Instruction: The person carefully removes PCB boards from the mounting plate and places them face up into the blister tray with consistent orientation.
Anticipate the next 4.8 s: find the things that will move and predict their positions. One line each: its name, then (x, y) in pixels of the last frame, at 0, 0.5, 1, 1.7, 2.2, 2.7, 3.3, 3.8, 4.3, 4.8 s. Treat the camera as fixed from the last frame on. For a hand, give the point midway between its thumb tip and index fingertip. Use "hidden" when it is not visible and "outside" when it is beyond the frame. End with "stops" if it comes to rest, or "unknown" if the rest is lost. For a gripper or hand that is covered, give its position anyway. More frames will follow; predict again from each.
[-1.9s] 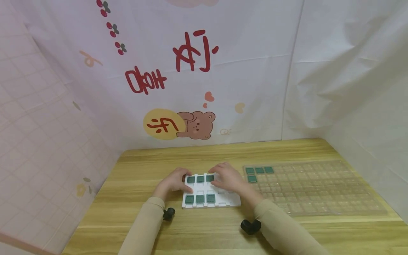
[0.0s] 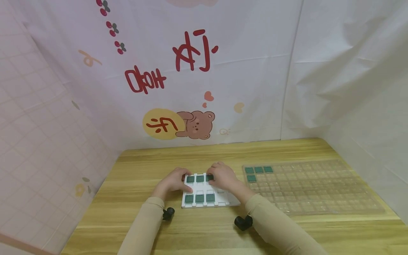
small green square PCB: (210, 178) (210, 178) (210, 178) (211, 177) (214, 178) (217, 179) (224, 179) (233, 177) (244, 173) (253, 172)
right hand: (209, 180) (209, 179) (209, 180) (210, 178) (213, 179) (216, 181) (223, 180) (232, 179) (244, 175) (253, 173)

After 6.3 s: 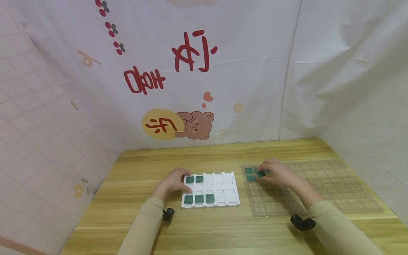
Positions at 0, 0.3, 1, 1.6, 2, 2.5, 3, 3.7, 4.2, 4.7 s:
right hand: (261, 176) (262, 177) (262, 178) (261, 178) (261, 178) (260, 175) (254, 171) (244, 169) (231, 176) (221, 182)

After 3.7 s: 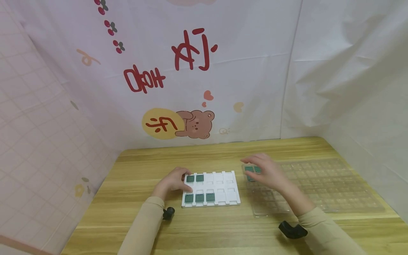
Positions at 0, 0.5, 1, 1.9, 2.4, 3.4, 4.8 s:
right hand: (244, 168) (232, 175) (221, 182) (211, 192) (209, 197) stops

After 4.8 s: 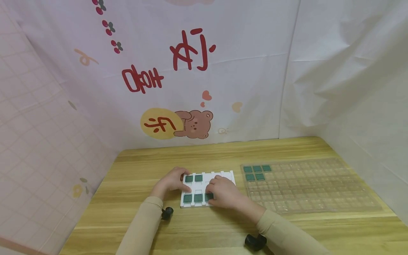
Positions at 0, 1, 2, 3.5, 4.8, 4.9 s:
small green square PCB: (209, 197) (209, 196) (222, 189) (262, 178) (270, 173) (270, 173)
right hand: (209, 200) (209, 199) (222, 192) (262, 181) (271, 174) (271, 175)

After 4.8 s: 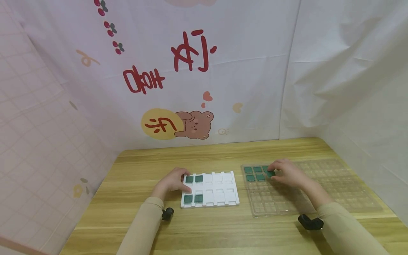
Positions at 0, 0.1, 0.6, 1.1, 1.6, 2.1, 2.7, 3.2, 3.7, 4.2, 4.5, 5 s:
right hand: (271, 175) (271, 176) (271, 177) (271, 177) (271, 176) (271, 174) (263, 172) (250, 170) (236, 173) (223, 178) (217, 178) (209, 177)

